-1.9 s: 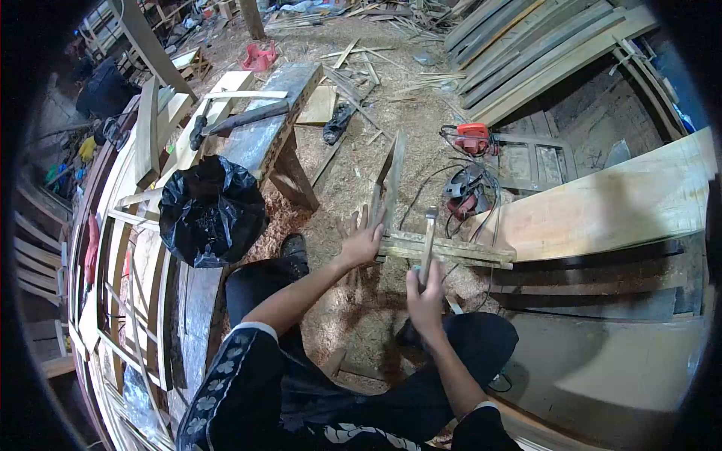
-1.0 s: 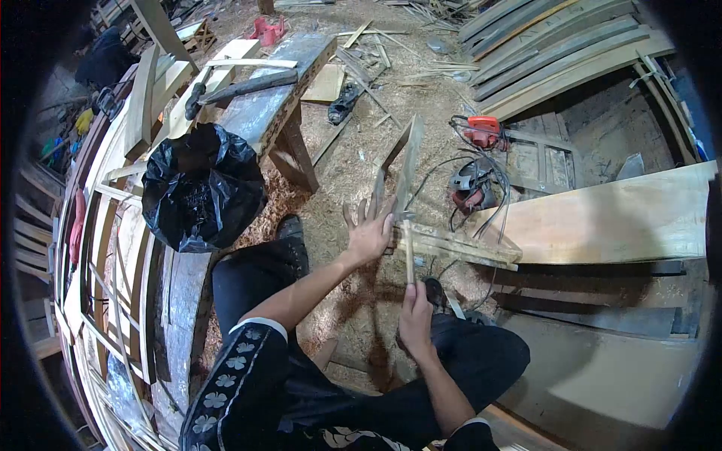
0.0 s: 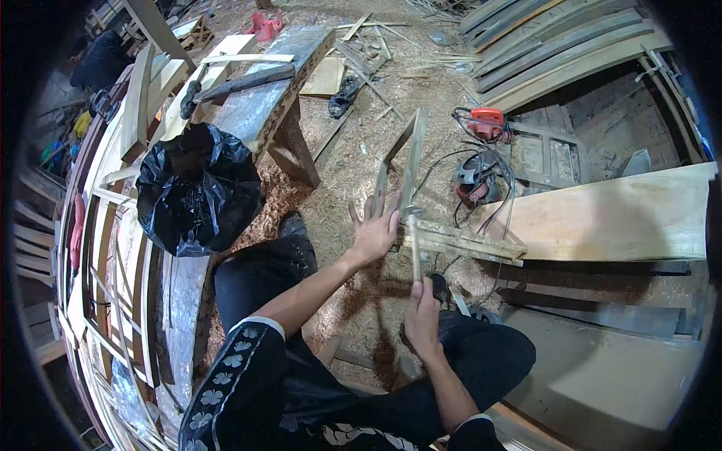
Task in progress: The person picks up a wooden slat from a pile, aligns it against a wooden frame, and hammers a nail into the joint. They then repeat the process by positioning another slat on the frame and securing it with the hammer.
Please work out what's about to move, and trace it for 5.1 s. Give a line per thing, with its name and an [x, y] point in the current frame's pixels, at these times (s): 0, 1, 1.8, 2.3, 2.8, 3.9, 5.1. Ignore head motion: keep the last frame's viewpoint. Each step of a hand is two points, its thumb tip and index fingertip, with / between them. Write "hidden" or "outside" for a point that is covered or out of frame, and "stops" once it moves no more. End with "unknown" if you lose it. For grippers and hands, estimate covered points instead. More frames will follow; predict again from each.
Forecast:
wooden-handled claw hammer: [415, 248] [414, 248] [417, 249] [417, 249] [418, 249] [430, 251] [423, 249]

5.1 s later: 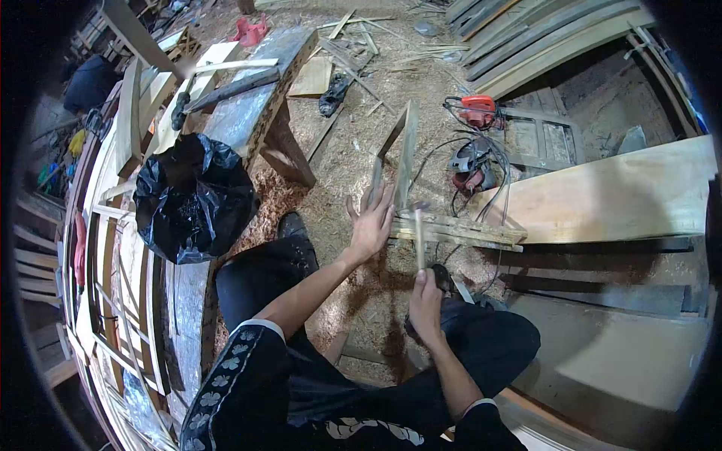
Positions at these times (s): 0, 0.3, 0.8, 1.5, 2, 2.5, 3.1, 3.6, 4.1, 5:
wooden-handled claw hammer: [420, 240] [418, 242] [425, 239] [416, 237] [406, 233] [420, 177] [406, 169] [404, 171] stops
wooden slat frame: [426, 227] [428, 227] [434, 227] [428, 230] [419, 228] [405, 222] [403, 219] [402, 220] [402, 228] [403, 228]
left hand: [392, 209]/[390, 187] [394, 211]/[395, 190] [412, 238]/[378, 191] [397, 231]/[381, 193] [381, 213]/[374, 199] [384, 211]/[382, 191] [384, 210]/[388, 202] [397, 217]/[395, 213] [393, 213]/[389, 211] [385, 208]/[382, 204]
right hand: [421, 271]/[420, 275] [420, 272]/[417, 276] [425, 268]/[421, 271] [417, 266]/[418, 268] [406, 261]/[409, 265] [411, 211]/[427, 200] [409, 208]/[428, 185] [409, 209]/[422, 195] stops

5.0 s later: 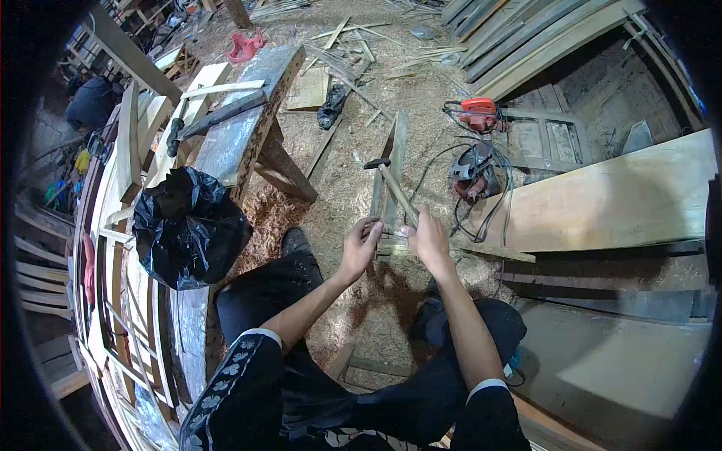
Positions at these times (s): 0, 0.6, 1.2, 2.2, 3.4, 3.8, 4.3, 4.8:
wooden-handled claw hammer: [396, 191] [396, 193] [393, 197] [412, 259] [407, 260] [415, 257] [415, 259] [424, 255]
wooden slat frame: [399, 245] [404, 244] [402, 242] [424, 242] [423, 242] [424, 242] [425, 242] [417, 241]
left hand: [380, 225]/[378, 220] [380, 228]/[379, 232] [380, 225]/[375, 207] [386, 230]/[389, 206] [386, 230]/[391, 206] unknown
right hand: [405, 229]/[421, 209] [404, 230]/[420, 207] [405, 229]/[417, 210] [409, 294]/[414, 297] [406, 294]/[413, 296] [410, 292]/[416, 292] stops

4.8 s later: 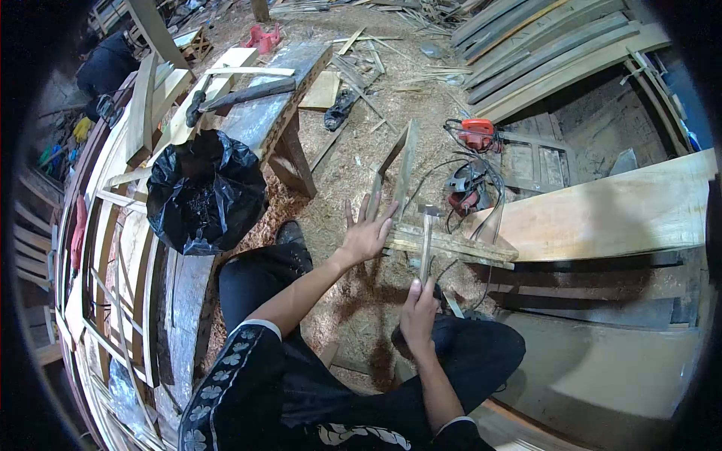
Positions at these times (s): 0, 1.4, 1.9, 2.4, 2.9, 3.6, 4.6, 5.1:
wooden-handled claw hammer: [426, 248] [407, 253] [408, 247] [420, 247] [423, 245] [419, 248] [412, 246] [406, 253]

